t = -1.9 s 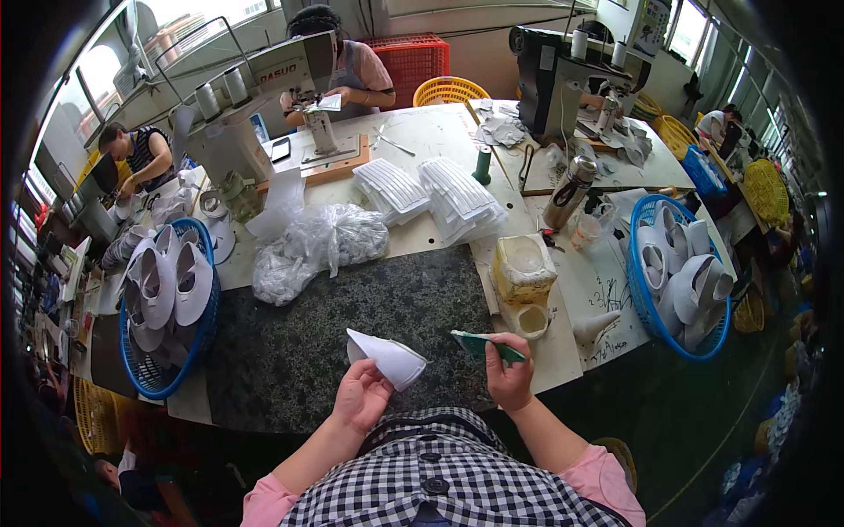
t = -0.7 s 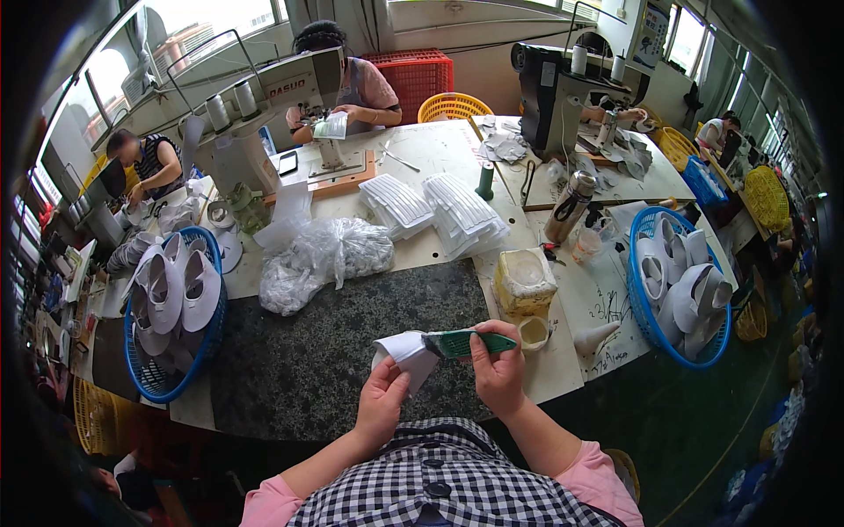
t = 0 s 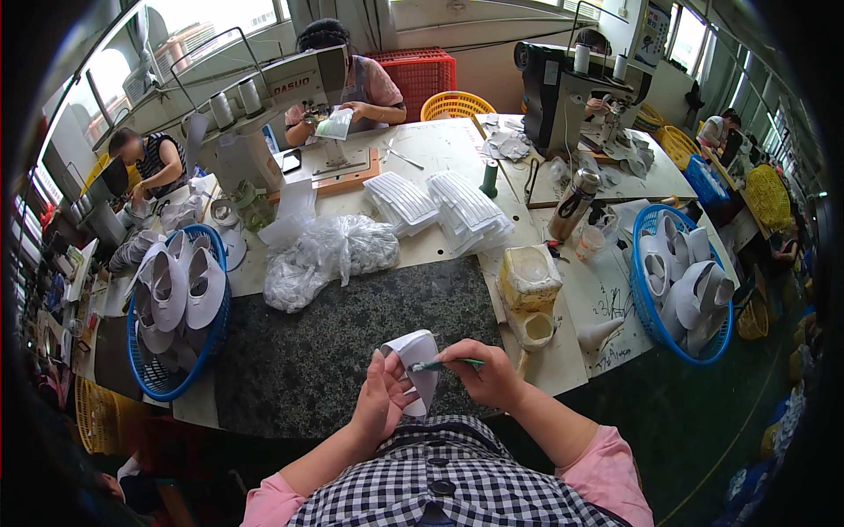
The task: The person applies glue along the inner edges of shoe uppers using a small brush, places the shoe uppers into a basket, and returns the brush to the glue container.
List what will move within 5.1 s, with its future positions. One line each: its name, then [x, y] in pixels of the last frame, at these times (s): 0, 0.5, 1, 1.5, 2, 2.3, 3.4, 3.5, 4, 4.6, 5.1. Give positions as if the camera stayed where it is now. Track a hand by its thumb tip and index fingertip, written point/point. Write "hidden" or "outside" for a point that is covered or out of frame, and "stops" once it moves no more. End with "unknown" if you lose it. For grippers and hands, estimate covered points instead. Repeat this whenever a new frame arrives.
white shoe upper: [414, 369] [400, 368] [379, 374] [390, 370] [387, 377] [389, 370] [415, 359] [415, 356] [422, 375] [418, 378] [414, 380]
green glue brush: [446, 364] [429, 354] [419, 365] [419, 368] [543, 337] [551, 328] [435, 344] [433, 336] [424, 355] [435, 387] [419, 404]
left hand: [379, 351]/[414, 345] [353, 339]/[394, 338] [376, 366]/[382, 358] [373, 371]/[387, 367] [373, 391]/[374, 376] [381, 384]/[384, 370] [404, 370]/[413, 362] [406, 369]/[417, 361] [393, 366]/[414, 366] [387, 373]/[406, 372] [381, 377]/[398, 380]
right hand: [449, 365]/[445, 354] [428, 362]/[425, 350] [421, 370]/[417, 361] [421, 372]/[417, 364] [548, 337]/[552, 329] [553, 324]/[558, 317] [441, 338]/[445, 325] [440, 336]/[442, 321] [431, 348]/[431, 338] [441, 394]/[433, 383] [435, 408]/[415, 407]

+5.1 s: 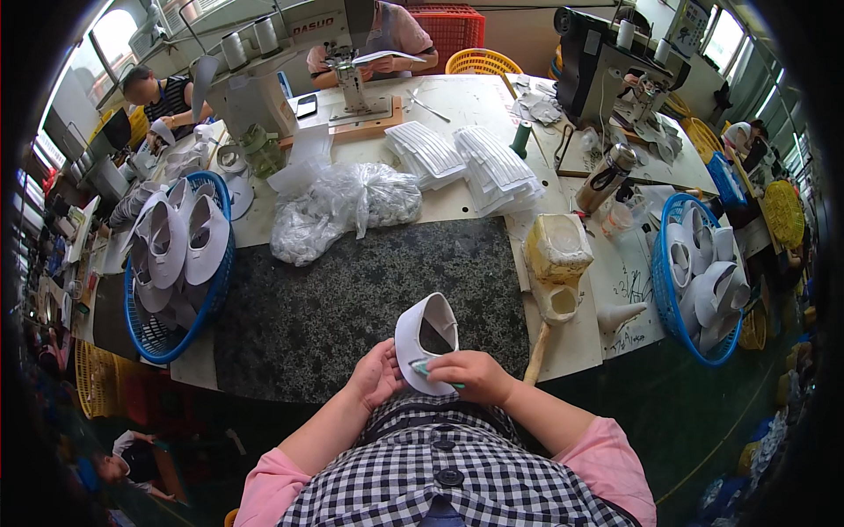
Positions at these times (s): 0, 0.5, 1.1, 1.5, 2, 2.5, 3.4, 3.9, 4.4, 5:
white shoe upper: [426, 344] [423, 343] [201, 270] [155, 252] [140, 257] stops
green glue brush: [434, 373] [451, 361] [441, 341] [434, 342] [488, 348] [551, 364] [517, 314] [527, 323] [573, 316] [574, 303]
left hand: [392, 340]/[410, 344] [401, 361]/[403, 349] [173, 295]/[166, 272] [143, 269]/[138, 265] [183, 266]/[165, 243] [359, 347]/[362, 318] [574, 266]/[579, 239] unknown
right hand: [450, 378]/[431, 376] [450, 367]/[448, 360] [435, 338]/[439, 328] [419, 339]/[425, 328] [485, 355]/[494, 347] [564, 362]/[583, 356] [526, 335]/[525, 332] [540, 349]/[540, 346] [586, 315]/[582, 311] [592, 297]/[606, 280]

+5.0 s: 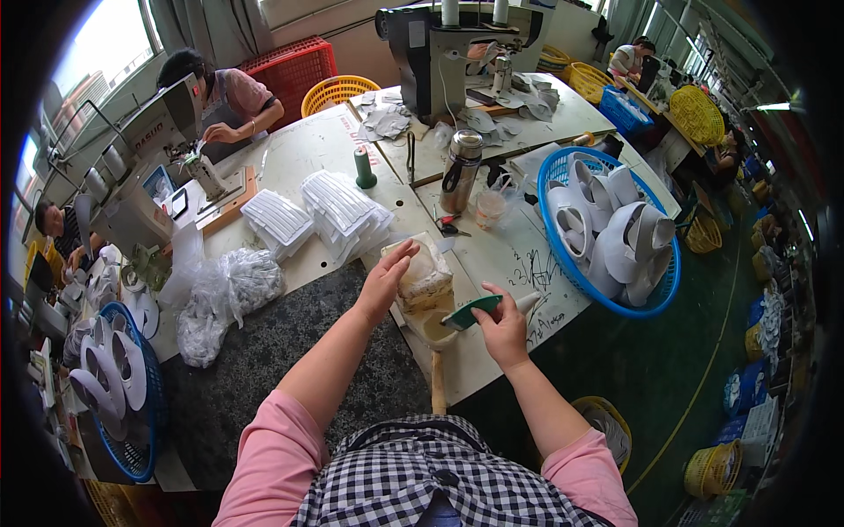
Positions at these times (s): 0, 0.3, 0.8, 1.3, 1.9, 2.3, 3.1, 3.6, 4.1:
green glue brush: [472, 312] [449, 315] [454, 310] hidden hidden hidden hidden hidden hidden
white plastic cone: [526, 303] [526, 303] [521, 311] [447, 314] [431, 322] [434, 295] [418, 240] stops
yellowed plastic glue container: [422, 283] [422, 283] [422, 283] [422, 283] [420, 272] [422, 265] stops
wooden-handled hammer: [438, 379] [438, 379] [438, 379] [438, 379] [438, 379] [438, 379] [423, 353] [415, 344] [415, 344]
left hand: [406, 257]/[411, 241] [350, 314]/[362, 304] [133, 353]/[180, 343] unknown
right hand: [474, 310]/[484, 287] [454, 313]/[458, 294] [526, 292]/[540, 284] [457, 269]/[461, 282] [424, 293]/[434, 302] [450, 233]/[455, 250] [437, 369]/[442, 341] [425, 366]/[420, 343] [301, 372]/[284, 346]

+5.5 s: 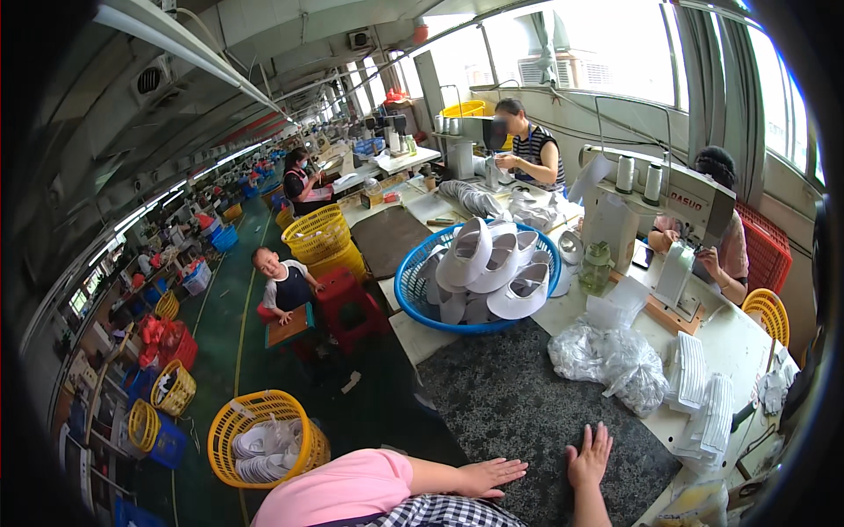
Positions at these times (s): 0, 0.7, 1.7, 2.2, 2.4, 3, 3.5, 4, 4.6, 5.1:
left hand: [501, 493]/[524, 472] [583, 452]/[593, 420] [589, 442]/[597, 410] [523, 499]/[545, 468] [591, 447]/[596, 413] [529, 481]/[538, 446] [539, 478]/[549, 446] [556, 452]/[561, 420] [585, 454]/[595, 426] [519, 491]/[533, 490]
right hand: [567, 449]/[589, 428] [524, 504]/[549, 485] outside/[566, 524] outside/[569, 526] unknown

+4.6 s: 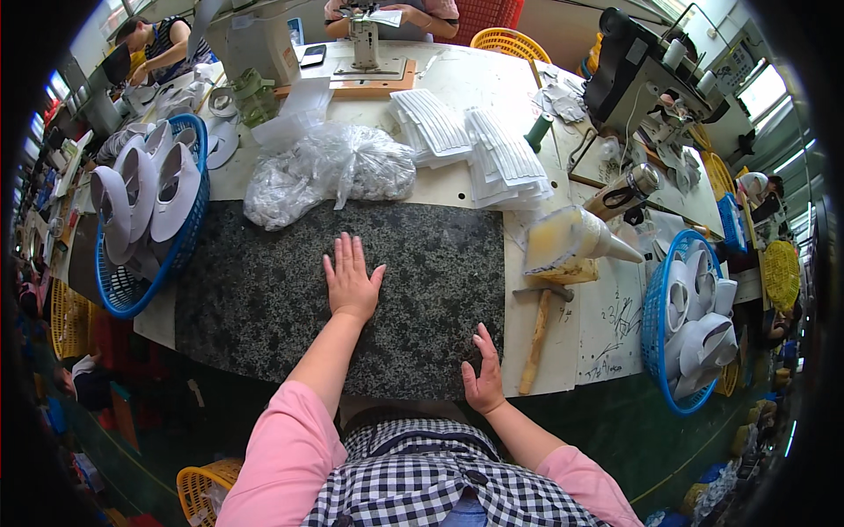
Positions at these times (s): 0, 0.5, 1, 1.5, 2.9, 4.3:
left hand: [383, 278]/[364, 244] [361, 366]/[371, 354] [452, 278]/[437, 240] [380, 372]/[397, 360] [262, 383]/[323, 363] [368, 462]/[432, 446]
right hand: [460, 366]/[472, 339] [471, 304]/[478, 279] [436, 410]/[453, 368] [450, 276]/[464, 250] [329, 441]/[337, 414] [441, 492]/[460, 473]

